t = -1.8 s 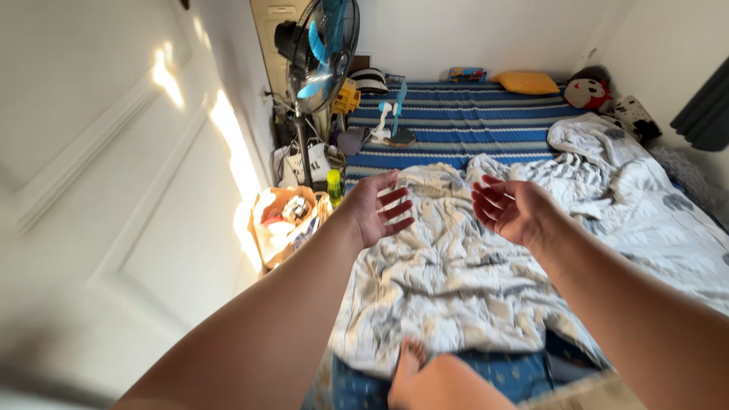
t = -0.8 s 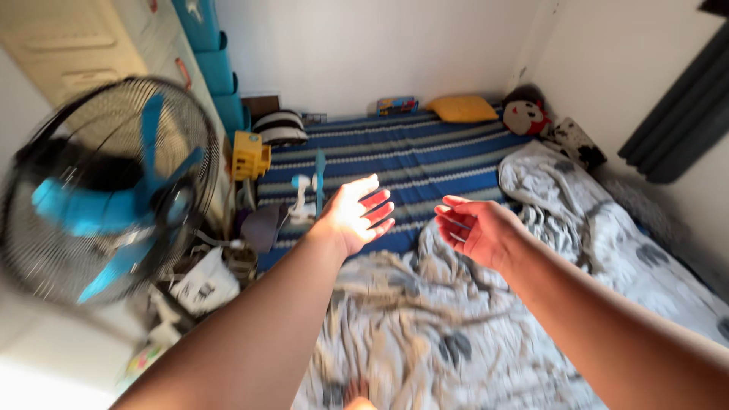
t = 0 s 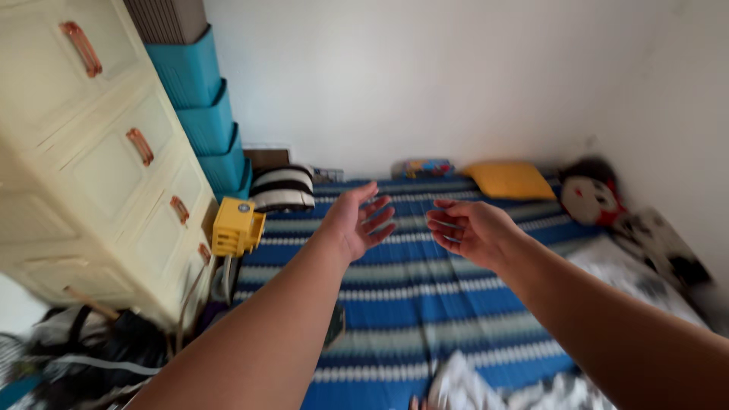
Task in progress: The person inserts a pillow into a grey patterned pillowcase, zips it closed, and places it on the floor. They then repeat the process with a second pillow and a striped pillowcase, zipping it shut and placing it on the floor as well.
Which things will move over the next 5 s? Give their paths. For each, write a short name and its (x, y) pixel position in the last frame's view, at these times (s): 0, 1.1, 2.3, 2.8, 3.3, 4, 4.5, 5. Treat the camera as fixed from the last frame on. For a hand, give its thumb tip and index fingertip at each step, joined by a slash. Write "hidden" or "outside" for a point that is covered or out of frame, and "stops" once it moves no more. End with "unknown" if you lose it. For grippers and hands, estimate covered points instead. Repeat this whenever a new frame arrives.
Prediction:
black and cream striped pillow: (282, 188) (282, 188) (282, 188) (282, 188) (282, 188) (284, 187) (283, 154) (277, 118)
grey patterned pillowcase: (226, 333) (226, 333) (226, 333) (226, 333) (226, 333) (219, 320) (282, 195) (270, 121)
left hand: (374, 184)/(377, 190) (283, 107)/(285, 113) (282, 147)/(282, 156) (284, 194)/(283, 199) (254, 252)/(257, 263) (251, 264)/(253, 275) (266, 196)/(269, 210) (242, 101)/(245, 113)
right hand: (449, 209)/(437, 204) (341, 99)/(336, 102) (311, 157)/(312, 163) (304, 181)/(309, 187) (292, 188)/(302, 196) (281, 213)/(285, 221) (271, 158)/(272, 167) (257, 93)/(258, 101)

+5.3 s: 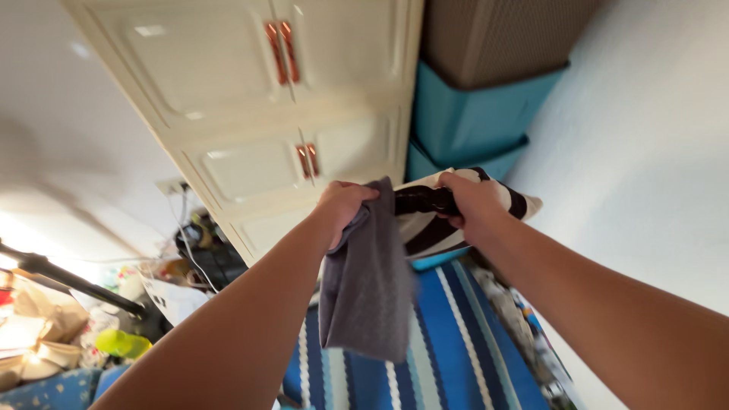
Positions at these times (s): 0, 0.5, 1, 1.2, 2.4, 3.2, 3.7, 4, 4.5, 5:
black and cream striped pillow: (439, 219) (390, 221) outside (360, 162) outside hidden hidden hidden hidden outside
grey patterned pillowcase: (367, 279) (297, 278) (286, 287) (291, 269) outside hidden hidden outside outside outside
left hand: (374, 189)/(361, 190) (265, 126)/(277, 140) (247, 162)/(240, 182) (195, 249)/(163, 242) unknown
right hand: (440, 179)/(452, 188) (341, 138)/(348, 153) (283, 149)/(291, 155) (295, 108)/(310, 127) unknown

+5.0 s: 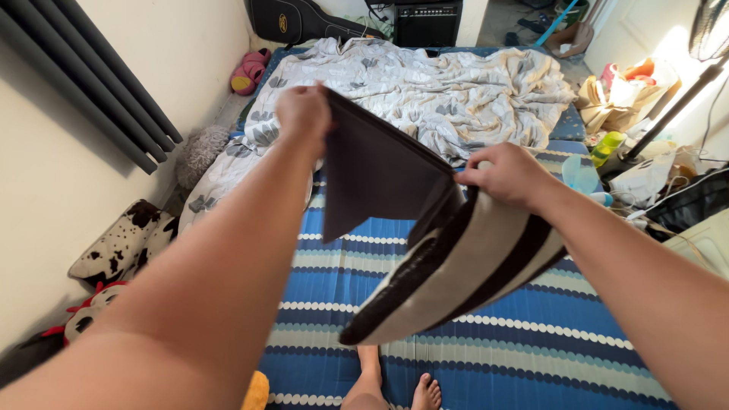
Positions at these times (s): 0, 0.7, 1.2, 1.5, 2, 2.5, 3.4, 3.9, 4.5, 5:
black and cream striped pillow: (473, 262) (511, 237) (523, 257) (539, 250) (547, 244) (540, 247) (461, 162) (437, 139) (437, 143) (399, 169)
grey patterned pillowcase: (382, 171) (385, 191) (384, 172) (393, 178) (406, 193) (398, 192) (349, 218) (322, 155) (336, 197) (342, 22)
left hand: (319, 81)/(323, 92) (369, 149)/(357, 136) (327, 102)/(311, 99) (333, 124)/(336, 127) (391, 174)/(381, 171) (382, 149)/(410, 156) (385, 125)/(368, 168) (315, 100)/(319, 123) (359, 115)/(365, 125) (408, 85)/(380, 43)
right hand: (461, 182)/(473, 184) (515, 149)/(531, 151) (522, 142)/(539, 142) (544, 137)/(559, 143) (570, 131)/(582, 139) (554, 139)/(567, 144) (425, 18)/(434, 34) outside (440, 20)/(450, 43) (437, 122)/(436, 149)

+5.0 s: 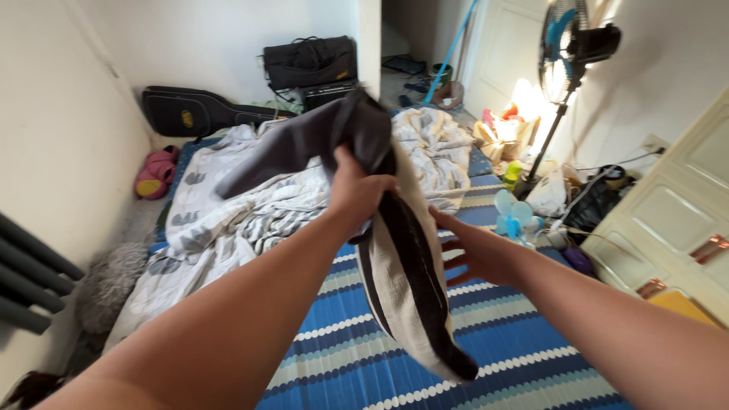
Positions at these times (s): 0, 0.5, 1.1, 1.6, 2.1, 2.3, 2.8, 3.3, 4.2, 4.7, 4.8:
black and cream striped pillow: (408, 268) (425, 276) (437, 233) (398, 231) (368, 226) (385, 240) (396, 262) (418, 279) (395, 278) (349, 263) (337, 256)
grey patterned pillowcase: (313, 139) (351, 189) (267, 257) (261, 238) (252, 211) (265, 222) (294, 247) (419, 167) (366, 163) (334, 151) (301, 139)
left hand: (396, 186)/(352, 150) (382, 155)/(346, 153) (260, 197)/(251, 199) (309, 177)/(305, 200) (372, 184)/(344, 153) (367, 178)/(349, 164) (327, 193)/(334, 169) (393, 204)/(426, 162) (360, 189)/(327, 187) (338, 182)/(307, 159) (314, 167)/(289, 145)
right hand: (435, 215)/(427, 233) (419, 221)/(421, 208) (481, 192)/(473, 199) (481, 210)/(458, 226) (420, 151)/(439, 102) (393, 155)/(401, 129) (360, 196)/(352, 166) (384, 211)/(378, 195) (348, 195)/(345, 172) (370, 183)/(362, 158) (398, 173)/(396, 151)

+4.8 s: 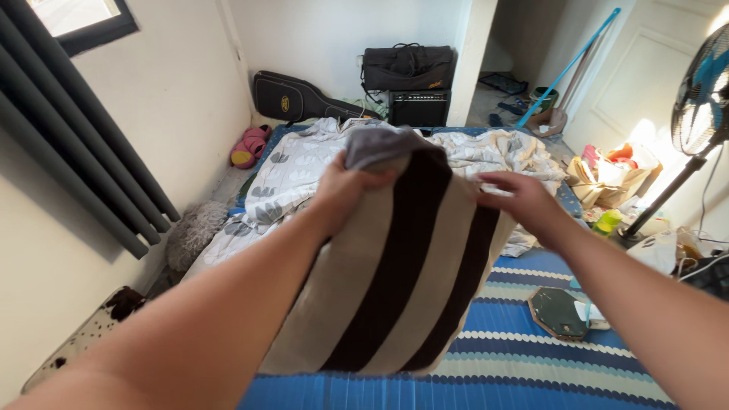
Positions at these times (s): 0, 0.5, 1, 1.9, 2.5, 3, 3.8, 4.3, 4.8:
black and cream striped pillow: (393, 268) (429, 257) (429, 238) (471, 242) (451, 264) (460, 308) (427, 281) (429, 301) (426, 304)
grey patterned pillowcase: (385, 146) (329, 141) (321, 254) (310, 242) (338, 276) (330, 316) (350, 235) (340, 274) (342, 278)
left hand: (392, 175)/(373, 148) (325, 158)/(300, 144) (364, 182)/(356, 182) (323, 171)/(310, 163) (425, 144)/(403, 139) (410, 195)/(422, 166) (389, 153)/(379, 144) (423, 171)/(419, 185) (426, 206)/(408, 213)
right hand: (475, 199)/(478, 175) (505, 191)/(494, 195) (435, 203)/(456, 166) (469, 192)/(501, 161) (412, 207)/(424, 161) (403, 235)/(419, 203) (405, 148)/(423, 146) (415, 180)/(418, 188) (441, 188)/(433, 198)

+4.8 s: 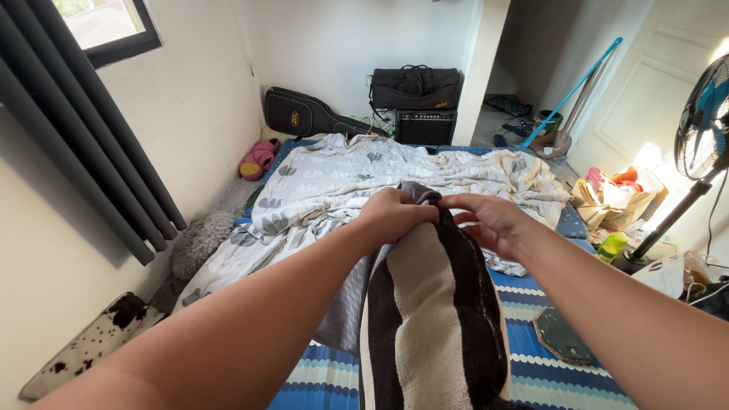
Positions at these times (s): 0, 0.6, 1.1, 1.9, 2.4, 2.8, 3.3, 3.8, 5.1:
black and cream striped pillow: (433, 313) (428, 316) (432, 318) (423, 313) (434, 302) (418, 281) (440, 283) (444, 297) (443, 318)
grey patterned pillowcase: (351, 285) (352, 288) (424, 212) (419, 216) (414, 198) (421, 142) (414, 141) (404, 147) (393, 214)
left hand: (435, 216)/(417, 224) (428, 220)/(390, 205) (410, 232)/(399, 216) (400, 252)/(408, 231) (407, 244)/(403, 218) (401, 171)/(380, 160) (412, 211)/(404, 142) (417, 186)/(409, 190) (367, 232)/(364, 229)
right hand: (449, 201)/(441, 210) (430, 211)/(427, 213) (436, 232)/(427, 232) (435, 253)/(432, 250) (459, 245)/(439, 232) (441, 182)/(458, 181) (449, 163)/(461, 173) (431, 177)/(443, 174) (442, 236)/(445, 237)

